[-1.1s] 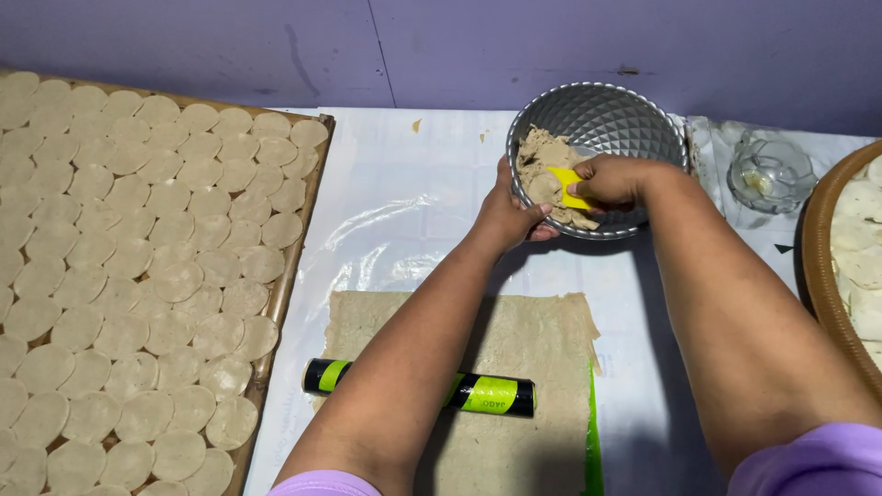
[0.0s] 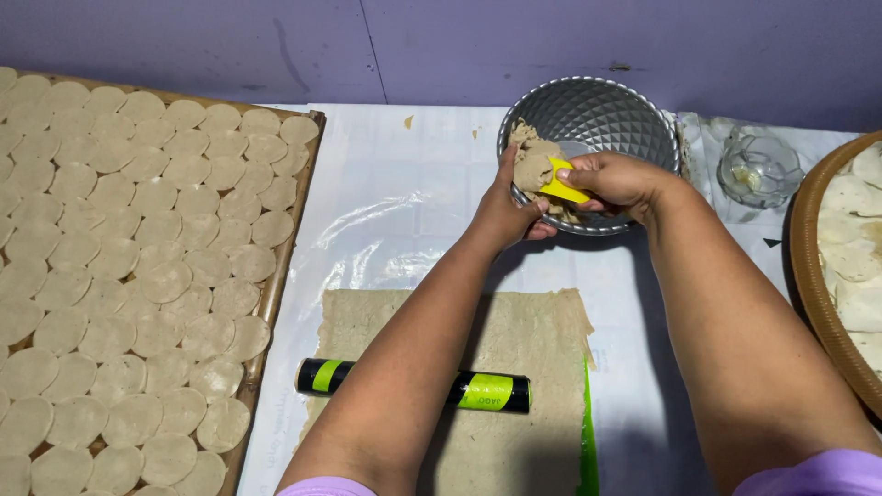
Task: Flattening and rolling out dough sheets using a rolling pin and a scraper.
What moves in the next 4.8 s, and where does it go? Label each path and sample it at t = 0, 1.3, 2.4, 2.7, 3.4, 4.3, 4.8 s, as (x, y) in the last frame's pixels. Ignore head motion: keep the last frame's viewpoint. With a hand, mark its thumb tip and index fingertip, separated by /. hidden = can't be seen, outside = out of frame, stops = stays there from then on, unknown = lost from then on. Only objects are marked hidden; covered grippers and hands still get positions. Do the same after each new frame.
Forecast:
yellow plastic spatula: (573, 183) (591, 179) (806, 469) outside outside stops
green and black striped rolling pin: (430, 387) (430, 387) (430, 387) (430, 387) (540, 434) (575, 392) (581, 430)
small lump of beige dough: (535, 165) hidden (612, 458) (623, 449) hidden (612, 466) (612, 466)
left hand: (547, 203)/(510, 144) (537, 178)/(533, 169) (619, 468)/(613, 436) (612, 466)/(621, 426) (525, 488)/(519, 430) (556, 355)/(543, 302) (560, 410)/(530, 340)
right hand: (559, 174)/(566, 192) (578, 178)/(591, 174) (780, 449)/(790, 462) outside outside/(671, 484) (629, 359)/(632, 316) (643, 400)/(643, 356)

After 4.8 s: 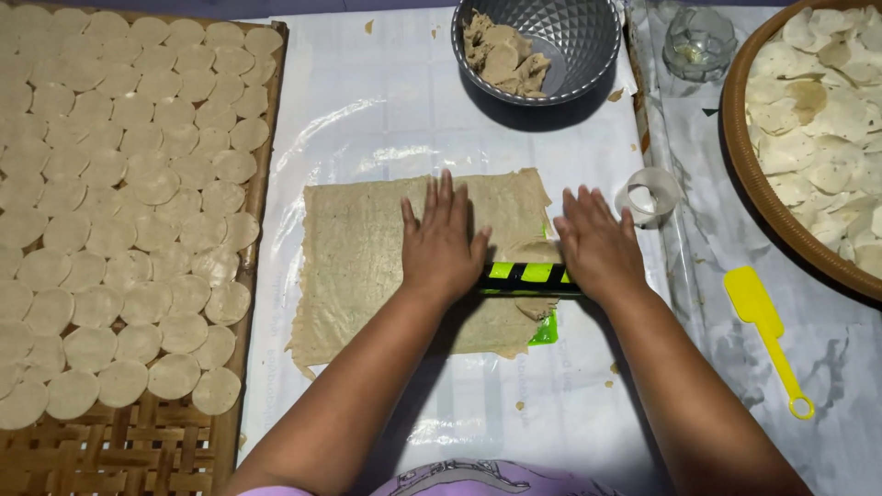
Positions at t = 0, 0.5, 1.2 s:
green and black striped rolling pin: (518, 277) (512, 310) (505, 302)
left hand: (486, 241)/(461, 191) (473, 286)/(461, 238) (448, 328)/(462, 293)
right hand: (554, 229)/(559, 200) (556, 281)/(564, 241) (572, 336)/(573, 297)

